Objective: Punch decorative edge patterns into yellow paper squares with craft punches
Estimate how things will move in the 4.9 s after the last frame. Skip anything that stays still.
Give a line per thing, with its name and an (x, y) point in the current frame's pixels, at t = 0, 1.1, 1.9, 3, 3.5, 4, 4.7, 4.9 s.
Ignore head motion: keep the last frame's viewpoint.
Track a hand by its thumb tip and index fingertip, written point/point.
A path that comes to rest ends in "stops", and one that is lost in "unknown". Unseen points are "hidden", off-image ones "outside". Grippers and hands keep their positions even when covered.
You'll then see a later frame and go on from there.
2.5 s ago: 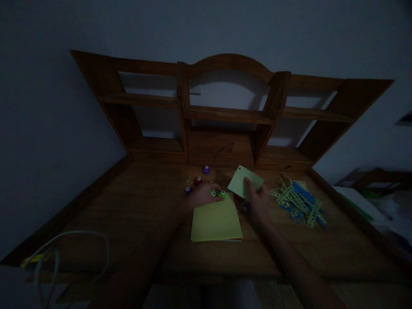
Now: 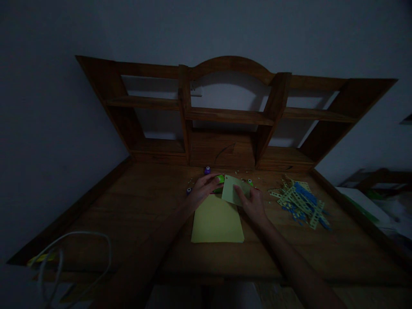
left hand: (220, 179)/(222, 176) (223, 184)/(225, 178) (225, 191)/(225, 182) (225, 190)/(226, 180) (225, 192)/(226, 180) (226, 191)/(225, 181) (226, 192)/(225, 184) (226, 191)/(225, 185)

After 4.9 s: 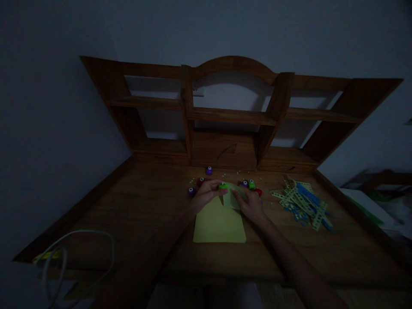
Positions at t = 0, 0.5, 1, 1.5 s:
small yellow paper square: (234, 195) (234, 194) (238, 190) (241, 188)
green one-eyed craft punch: (223, 186) (222, 186) (216, 178) (215, 182)
left hand: (228, 192)/(227, 185) (228, 191)/(226, 185) (220, 178)/(220, 175) (215, 173)/(221, 183)
right hand: (235, 191)/(233, 192) (235, 191)/(233, 190) (240, 186)/(239, 189) (244, 184)/(243, 188)

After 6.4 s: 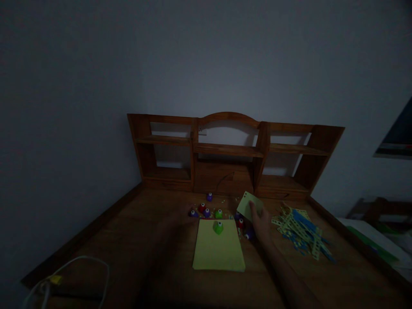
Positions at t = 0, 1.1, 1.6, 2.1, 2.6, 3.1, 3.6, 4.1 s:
small yellow paper square: (249, 206) (239, 212) (240, 212) (240, 212) (237, 212) (236, 213) (236, 214) (233, 217)
purple one-eyed craft punch: (193, 214) (218, 209) (210, 206) (214, 201) (220, 207) (222, 209) stops
right hand: (252, 203)/(251, 207) (243, 212)/(239, 209) (242, 211)/(241, 212) (242, 210)/(241, 209) (240, 212)/(237, 209) (240, 214)/(237, 213) stops

